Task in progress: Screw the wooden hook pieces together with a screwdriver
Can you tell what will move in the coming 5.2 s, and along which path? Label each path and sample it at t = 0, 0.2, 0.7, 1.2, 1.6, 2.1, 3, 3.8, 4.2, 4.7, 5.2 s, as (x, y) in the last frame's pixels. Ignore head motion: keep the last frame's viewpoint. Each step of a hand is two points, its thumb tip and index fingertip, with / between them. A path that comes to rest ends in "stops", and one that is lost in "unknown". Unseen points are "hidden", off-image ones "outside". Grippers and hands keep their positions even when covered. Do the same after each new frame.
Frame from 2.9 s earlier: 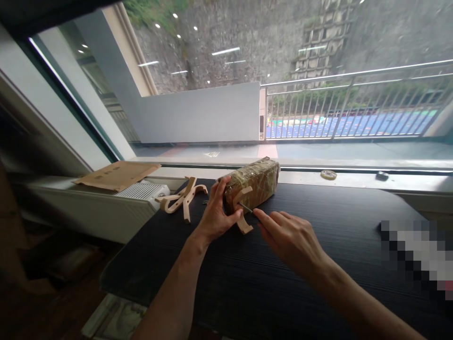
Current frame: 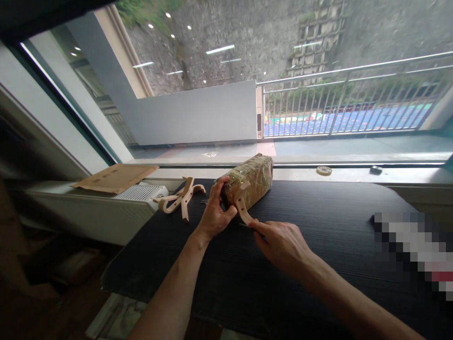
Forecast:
black-handled screwdriver: (254, 229) (258, 224) (267, 212) (267, 211) (267, 212) (268, 212) (262, 213) (263, 215) (271, 211) (275, 210) (272, 212)
curved wooden hook: (241, 207) (243, 205) (244, 208) (253, 200) (255, 202) (246, 207) (244, 207) (246, 207) (251, 203) (256, 203) (257, 204)
left hand: (234, 207)/(228, 178) (234, 207)/(229, 178) (245, 210)/(229, 177) (256, 208)/(226, 175) (255, 210)/(232, 177) (247, 208)/(224, 176) (246, 209)/(222, 177) (250, 209)/(217, 178) (250, 209)/(230, 182) (252, 211)/(231, 185) (251, 212)/(232, 186)
right hand: (260, 235)/(251, 229) (262, 230)/(251, 223) (268, 216)/(262, 209) (268, 211)/(263, 207) (267, 213)/(264, 208) (268, 216)/(264, 209) (266, 221)/(258, 209) (266, 221)/(259, 208) (271, 212)/(265, 209) (274, 216)/(272, 206) (270, 216)/(268, 212)

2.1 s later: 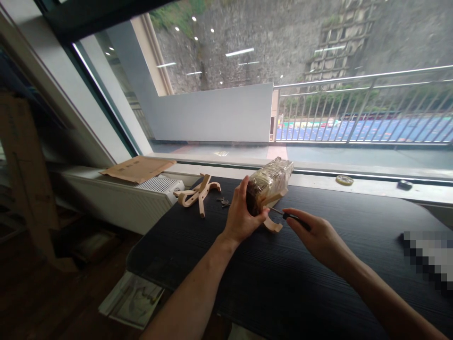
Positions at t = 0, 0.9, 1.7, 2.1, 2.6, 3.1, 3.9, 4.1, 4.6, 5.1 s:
curved wooden hook: (266, 208) (263, 208) (265, 208) (271, 205) (275, 205) (276, 206) (263, 207) stops
left hand: (266, 210)/(246, 176) (264, 210)/(243, 176) (268, 210)/(238, 176) (269, 211)/(250, 182) (270, 213)/(251, 185) (269, 214)/(252, 186) stops
right hand: (288, 219)/(282, 212) (287, 224)/(278, 211) (286, 224)/(278, 211) (291, 216)/(284, 213) (294, 220)/(291, 210) (290, 220)/(286, 216) (291, 224)/(279, 213) (291, 225)/(277, 212) (285, 226)/(276, 211) (285, 217)/(278, 215)

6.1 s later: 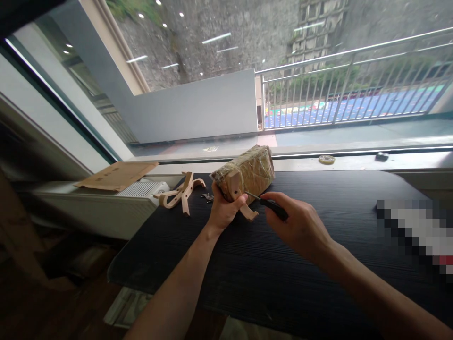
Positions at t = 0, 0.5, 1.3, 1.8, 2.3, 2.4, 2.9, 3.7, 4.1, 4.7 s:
black-handled screwdriver: (266, 202) (257, 208) (255, 208) (253, 207) (260, 207) (258, 205) (260, 202) (263, 205) stops
curved wooden hook: (239, 195) (232, 195) (239, 199) (241, 200) (241, 199) (240, 199) (243, 201) stops
right hand: (265, 213)/(259, 201) (259, 216)/(251, 205) (261, 215)/(249, 206) (263, 216)/(247, 207) (265, 214)/(259, 201) (268, 214)/(257, 204) (267, 205)/(259, 202) (264, 207)/(257, 207) (265, 215)/(256, 207) (265, 215)/(260, 202)

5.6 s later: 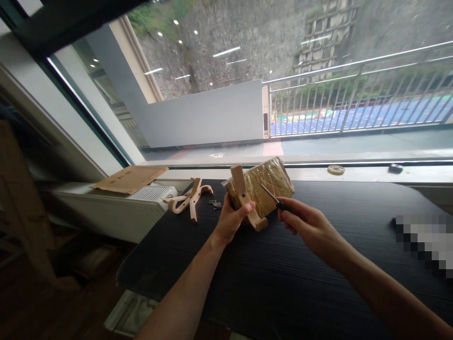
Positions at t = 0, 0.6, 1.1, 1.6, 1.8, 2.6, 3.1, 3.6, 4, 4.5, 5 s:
tape-wrapped wooden block: (261, 187) (266, 187) (267, 187) (268, 188) (268, 188) (267, 188) (273, 188) (261, 193) (273, 206) (266, 196) (273, 195)
black-handled screwdriver: (280, 203) (271, 222) (275, 220) (276, 218) (276, 218) (290, 210) (296, 207) (314, 193) (313, 189) (289, 181) (298, 201)
curved wooden hook: (245, 200) (249, 201) (251, 202) (253, 201) (253, 201) (283, 201) (295, 198) (261, 212) (256, 217) (282, 205) (294, 197)
left hand: (253, 203)/(242, 192) (245, 206)/(245, 195) (246, 208)/(248, 192) (249, 212)/(251, 194) (250, 211)/(251, 193) (271, 218)/(254, 184) (268, 209)/(262, 182) (240, 193)/(245, 184) (238, 190)/(242, 179) (256, 189)/(248, 171) (266, 204)/(257, 170)
right hand: (282, 211)/(274, 198) (264, 232)/(263, 224) (266, 231)/(268, 228) (269, 229)/(272, 227) (271, 229)/(272, 227) (274, 219)/(278, 203) (283, 212)/(285, 211) (306, 198)/(298, 200) (300, 196)/(300, 180) (283, 206)/(275, 185) (282, 214)/(277, 184)

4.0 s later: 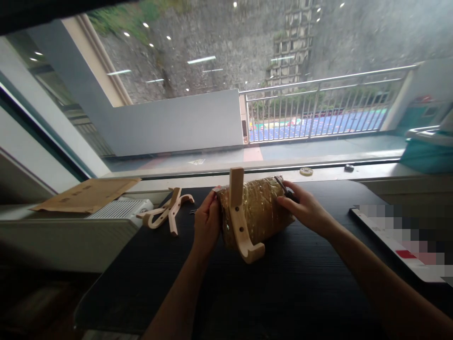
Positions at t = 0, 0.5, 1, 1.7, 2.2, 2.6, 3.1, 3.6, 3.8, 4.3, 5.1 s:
tape-wrapped wooden block: (254, 210) (247, 201) (253, 199) (255, 199) (254, 199) (254, 199) (257, 197) (255, 196) (257, 196) (274, 186) (275, 185)
black-handled screwdriver: (287, 191) (267, 185) (276, 203) (269, 186) (267, 182) (266, 182) (268, 177) (267, 179) (269, 178) hidden hidden
curved wooden hook: (239, 223) (262, 208) (272, 200) (272, 204) (270, 206) (271, 206) (273, 205) (271, 204) (272, 203) (291, 187) (292, 187)
left hand: (220, 198)/(223, 187) (237, 195)/(229, 179) (248, 209)/(237, 177) (241, 210)/(239, 178) (252, 214)/(238, 181) (252, 213)/(238, 183) (255, 211)/(244, 185) (252, 207)/(246, 185) (251, 203)/(251, 185) (271, 181)/(271, 176) (273, 179)/(273, 175)
right hand: (278, 198)/(277, 184) (263, 210)/(255, 190) (262, 216)/(256, 189) (263, 218)/(258, 198) (261, 219)/(258, 200) (261, 220)/(259, 195) (265, 213)/(262, 200) (258, 214)/(259, 195) (258, 214)/(260, 193) (278, 195)/(276, 190) (279, 194)/(275, 189)

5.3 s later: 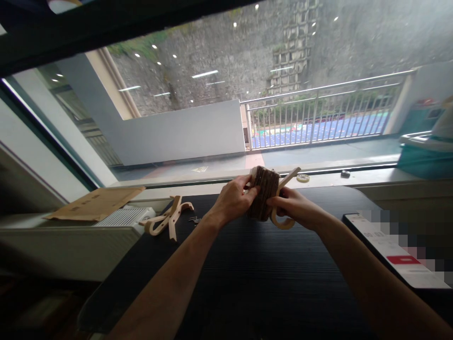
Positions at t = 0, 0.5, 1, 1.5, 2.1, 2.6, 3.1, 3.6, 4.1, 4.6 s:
tape-wrapped wooden block: (263, 193) (234, 201) (233, 199) (234, 198) (235, 199) (237, 199) stops
black-handled screwdriver: hidden (251, 217) (252, 227) (239, 225) (249, 233) (251, 231) (250, 234) (250, 234) (242, 227) (241, 227)
curved wooden hook: (277, 195) (244, 218) (231, 223) (226, 218) (229, 217) (233, 220) (233, 223) (231, 222) (228, 219) (230, 223)
left hand: (258, 188)/(261, 181) (241, 231)/(227, 206) (233, 222)/(219, 206) (232, 219)/(220, 212) (225, 225)/(222, 208) (226, 229)/(223, 208) (237, 230)/(224, 210) (237, 227)/(224, 213) (233, 223)/(221, 213) (236, 227)/(222, 213)
right hand: (268, 202)/(267, 198) (241, 222)/(239, 217) (256, 230)/(246, 219) (244, 234)/(235, 225) (242, 246)/(245, 238) (245, 241)/(248, 238) (243, 244)/(247, 242) (246, 242)/(249, 238) (244, 232)/(238, 229) (243, 233)/(240, 230)

